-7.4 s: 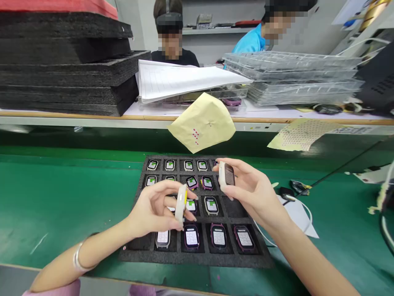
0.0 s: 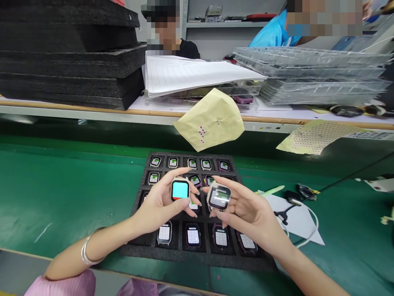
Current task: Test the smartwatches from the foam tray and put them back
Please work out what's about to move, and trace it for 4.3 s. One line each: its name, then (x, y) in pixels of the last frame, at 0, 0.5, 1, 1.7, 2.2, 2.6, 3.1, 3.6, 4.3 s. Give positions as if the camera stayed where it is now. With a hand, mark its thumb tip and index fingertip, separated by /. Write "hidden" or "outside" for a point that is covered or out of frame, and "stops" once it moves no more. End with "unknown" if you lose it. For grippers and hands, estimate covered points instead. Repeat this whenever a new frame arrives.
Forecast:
white smartwatch: (180, 190) (148, 220) (135, 235) hidden hidden (144, 210) stops
white smartwatch: (219, 197) (238, 209) (233, 194) stops
white smartwatch: (164, 233) (164, 233) (164, 233) (164, 233) (166, 217) (173, 204) (185, 182) (189, 186) (190, 185)
purple smartwatch: (193, 235) (193, 235) (193, 235) (193, 235) (198, 217) (233, 186) (216, 170) (222, 174) (229, 181)
left hand: (193, 201)/(192, 168) (151, 227)/(156, 209) (137, 240)/(145, 218) (163, 216)/(164, 210) (163, 221)/(168, 211) unknown
right hand: (218, 209)/(214, 178) (236, 213)/(231, 196) (230, 265)/(215, 236) (196, 221)/(191, 207) (196, 229)/(195, 207) (235, 200)/(214, 172) (214, 181)/(215, 162) (223, 174)/(219, 161) (235, 174)/(226, 167)

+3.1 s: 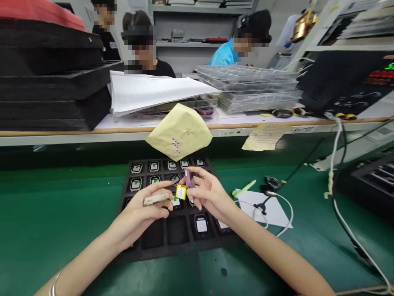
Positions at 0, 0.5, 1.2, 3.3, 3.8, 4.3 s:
white smartwatch: (156, 198) (164, 200) (163, 200) hidden hidden (129, 200)
purple smartwatch: (188, 179) (193, 182) (199, 189) hidden hidden (190, 194)
left hand: (172, 211)/(174, 183) (177, 210)/(174, 184) (169, 196)/(173, 184) unknown
right hand: (187, 191)/(188, 170) (194, 181)/(191, 169) (204, 180)/(196, 174) unknown

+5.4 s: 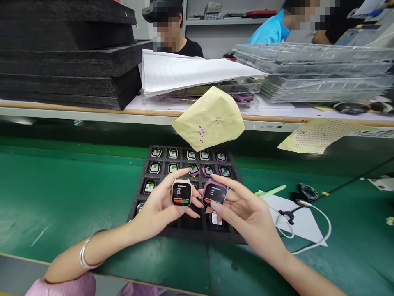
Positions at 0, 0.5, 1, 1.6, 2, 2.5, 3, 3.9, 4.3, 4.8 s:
white smartwatch: (182, 193) (180, 193) (178, 193) (164, 207) (165, 215) (170, 217) (175, 219) (171, 225) stops
purple smartwatch: (214, 195) (216, 198) (208, 203) (187, 212) (195, 222) (194, 218) (189, 220) (187, 221) stops
purple smartwatch: (216, 218) (216, 218) hidden hidden hidden hidden hidden (220, 233) (230, 219) (205, 191)
purple smartwatch: (240, 220) (240, 220) (240, 220) (240, 220) (240, 220) (240, 220) (240, 220) (240, 233) (261, 200) (227, 184)
left hand: (191, 205)/(192, 169) (190, 196)/(191, 169) (190, 206)/(188, 167) (174, 219)/(172, 183) (168, 222)/(175, 208) (196, 229)/(201, 212) (183, 217)/(190, 208) (209, 237)/(216, 222) (224, 234)/(224, 206) (197, 206)/(207, 179)
right hand: (214, 202)/(212, 176) (219, 193)/(211, 184) (207, 211)/(202, 185) (186, 224)/(182, 203) (199, 232)/(189, 206) (195, 228)/(197, 215) (197, 232)/(194, 212) (245, 248)/(244, 230) (273, 213)/(249, 192) (229, 192)/(224, 164)

